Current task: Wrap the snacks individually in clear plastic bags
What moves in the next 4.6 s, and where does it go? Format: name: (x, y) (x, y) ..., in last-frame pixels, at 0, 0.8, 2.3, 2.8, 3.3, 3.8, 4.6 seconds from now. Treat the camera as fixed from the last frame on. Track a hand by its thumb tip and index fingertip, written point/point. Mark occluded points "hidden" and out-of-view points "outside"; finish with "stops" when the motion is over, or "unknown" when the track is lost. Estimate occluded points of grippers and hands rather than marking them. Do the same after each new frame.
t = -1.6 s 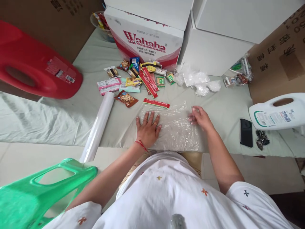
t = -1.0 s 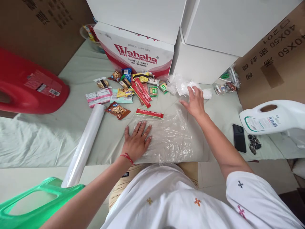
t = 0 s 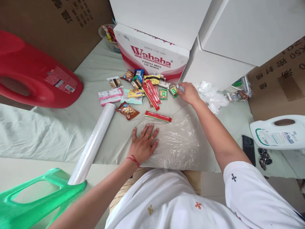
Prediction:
blue and white snack packet: (180, 88) (184, 85) (169, 140) (169, 140) (169, 140) hidden hidden
small green cracker packet: (163, 94) (163, 94) (163, 94) (163, 92) (179, 123) (169, 141) (169, 141)
right hand: (179, 90)/(181, 83) (181, 85)/(187, 83) (169, 137)/(167, 124) (161, 93)/(169, 86) (176, 127)/(175, 118) (169, 147)/(163, 137) (162, 119)/(163, 118)

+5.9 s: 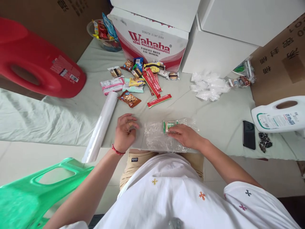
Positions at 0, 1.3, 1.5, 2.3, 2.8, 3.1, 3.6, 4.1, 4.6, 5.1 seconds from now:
clear plastic wrap sheet: (166, 134) (173, 131) (170, 127) (162, 125) (171, 126) (175, 126) (176, 125) (176, 123) (167, 125) (176, 124)
left hand: (133, 127)/(139, 129) (168, 133)/(177, 133) (162, 131)/(170, 124) (148, 121)/(145, 122) (160, 118)/(158, 122) (160, 118)/(156, 122) (158, 119)/(155, 122) (158, 119)/(155, 122) (158, 123)/(155, 117) (173, 121)/(170, 117)
right hand: (174, 136)/(167, 137) (178, 117)/(175, 119) (173, 117)/(172, 119) (175, 118)/(174, 123) (184, 118)/(183, 119) (194, 117)/(192, 118) (203, 122)/(201, 121) (204, 120)/(203, 120) (177, 126)/(172, 120) (172, 128)/(170, 111)

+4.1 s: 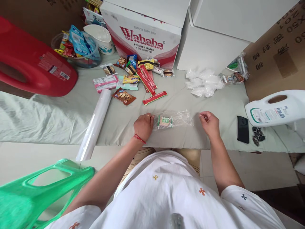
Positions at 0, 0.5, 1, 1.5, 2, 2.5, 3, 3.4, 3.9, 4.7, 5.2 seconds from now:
clear plastic wrap sheet: (172, 120) (162, 121) (170, 120) (175, 119) (174, 119) (175, 119) (162, 120) (165, 118) (164, 120) (166, 126) (174, 133)
small green cracker packet: (165, 121) (164, 121) (170, 120) (172, 119) (173, 121) (174, 120) hidden hidden hidden (165, 125) (174, 133)
left hand: (153, 116)/(151, 119) (153, 120)/(150, 114) (167, 117)/(165, 113) (167, 120)/(170, 114) (168, 120)/(167, 114) (168, 120)/(166, 112) (160, 121)/(157, 105) (160, 114)/(160, 113) (159, 114)/(158, 117) (169, 122)/(169, 119) (170, 122)/(171, 126)
right hand: (199, 115)/(198, 115) (172, 121)/(167, 116) (167, 124)/(165, 107) (181, 116)/(185, 113) (181, 119)/(185, 119) (180, 116)/(182, 119) (160, 123)/(159, 118) (160, 127)/(154, 118) (165, 144)/(159, 140) (168, 121)/(163, 119) (174, 132)/(173, 126)

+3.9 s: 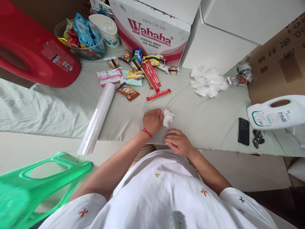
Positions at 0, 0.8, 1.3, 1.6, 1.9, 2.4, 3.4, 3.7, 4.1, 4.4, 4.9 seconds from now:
clear plastic wrap sheet: (167, 118) (170, 125) (177, 131) (210, 122) (245, 74) hidden hidden hidden hidden hidden hidden
small green cracker packet: hidden (169, 123) (177, 131) (210, 122) (245, 74) hidden hidden hidden hidden hidden hidden
clear plastic bowl: (80, 42) (80, 42) (80, 42) (80, 42) (80, 42) (80, 42) (129, 50) (146, 53) (159, 50) (205, 103) (243, 89)
bunch of mostly blue snack packets: (80, 32) (80, 32) (80, 32) (80, 32) (80, 32) (80, 32) (136, 57) (150, 62) (153, 71) stops
left hand: (163, 112)/(162, 115) (174, 120)/(173, 117) (174, 120)/(174, 124) (151, 122)/(151, 125) (134, 126)/(134, 127) (99, 64)/(95, 60) unknown
right hand: (167, 142)/(162, 138) (172, 119)/(167, 117) (178, 130)/(176, 125) (209, 117)/(209, 116) (258, 70)/(245, 78) (186, 111)/(184, 111) (188, 110)/(185, 109) (188, 110)/(185, 110) (195, 104)/(191, 101) (217, 116)/(212, 117) (235, 96)/(236, 97)

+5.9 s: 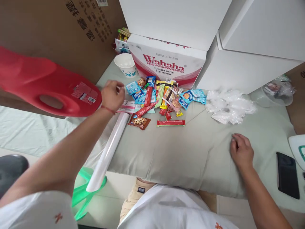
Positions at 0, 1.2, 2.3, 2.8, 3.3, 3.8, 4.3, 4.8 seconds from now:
white paper bowl with blue print: (126, 65) (171, 144) (185, 143) (275, 115) (275, 95) stops
translucent pink bowl: hidden (126, 52) (126, 52) (126, 52) (126, 52) (124, 53) (123, 53) (116, 73)
bunch of yellow, green and white snack packets: (122, 40) (122, 40) (122, 40) (122, 40) (122, 40) (122, 40) (119, 44) (112, 67)
left hand: (123, 88)/(123, 87) (166, 161)/(175, 160) (174, 158)/(184, 159) (192, 152)/(201, 149) (141, 130)/(143, 127) (128, 66)/(124, 57) (132, 62)/(126, 57) (127, 86)/(125, 85)
right hand: (235, 140)/(233, 134) (170, 150)/(167, 140) (223, 113)/(228, 99) (272, 119)/(276, 119) (243, 123)/(239, 123) (223, 146)/(221, 145) stops

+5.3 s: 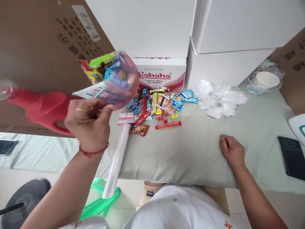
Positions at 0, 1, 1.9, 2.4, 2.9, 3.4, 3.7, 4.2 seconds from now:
translucent pink bowl: (114, 81) (195, 92) (271, 109) (270, 99) (268, 89) (267, 80) (267, 79) (265, 89)
bunch of yellow, green and white snack packets: (104, 75) (154, 104) stops
small folded clear plastic bag: hidden hidden (217, 111) (217, 111) (217, 111) (217, 111) (217, 111) (204, 124)
left hand: (116, 105)/(107, 103) (166, 113)/(164, 120) (170, 157)/(173, 156) (166, 158)/(169, 156) (166, 159)/(169, 156) (167, 159)/(170, 156) (166, 159)/(169, 156) (164, 162)/(167, 160)
right hand: (223, 139)/(220, 137) (242, 144)/(235, 131) (258, 121)/(259, 118) unknown

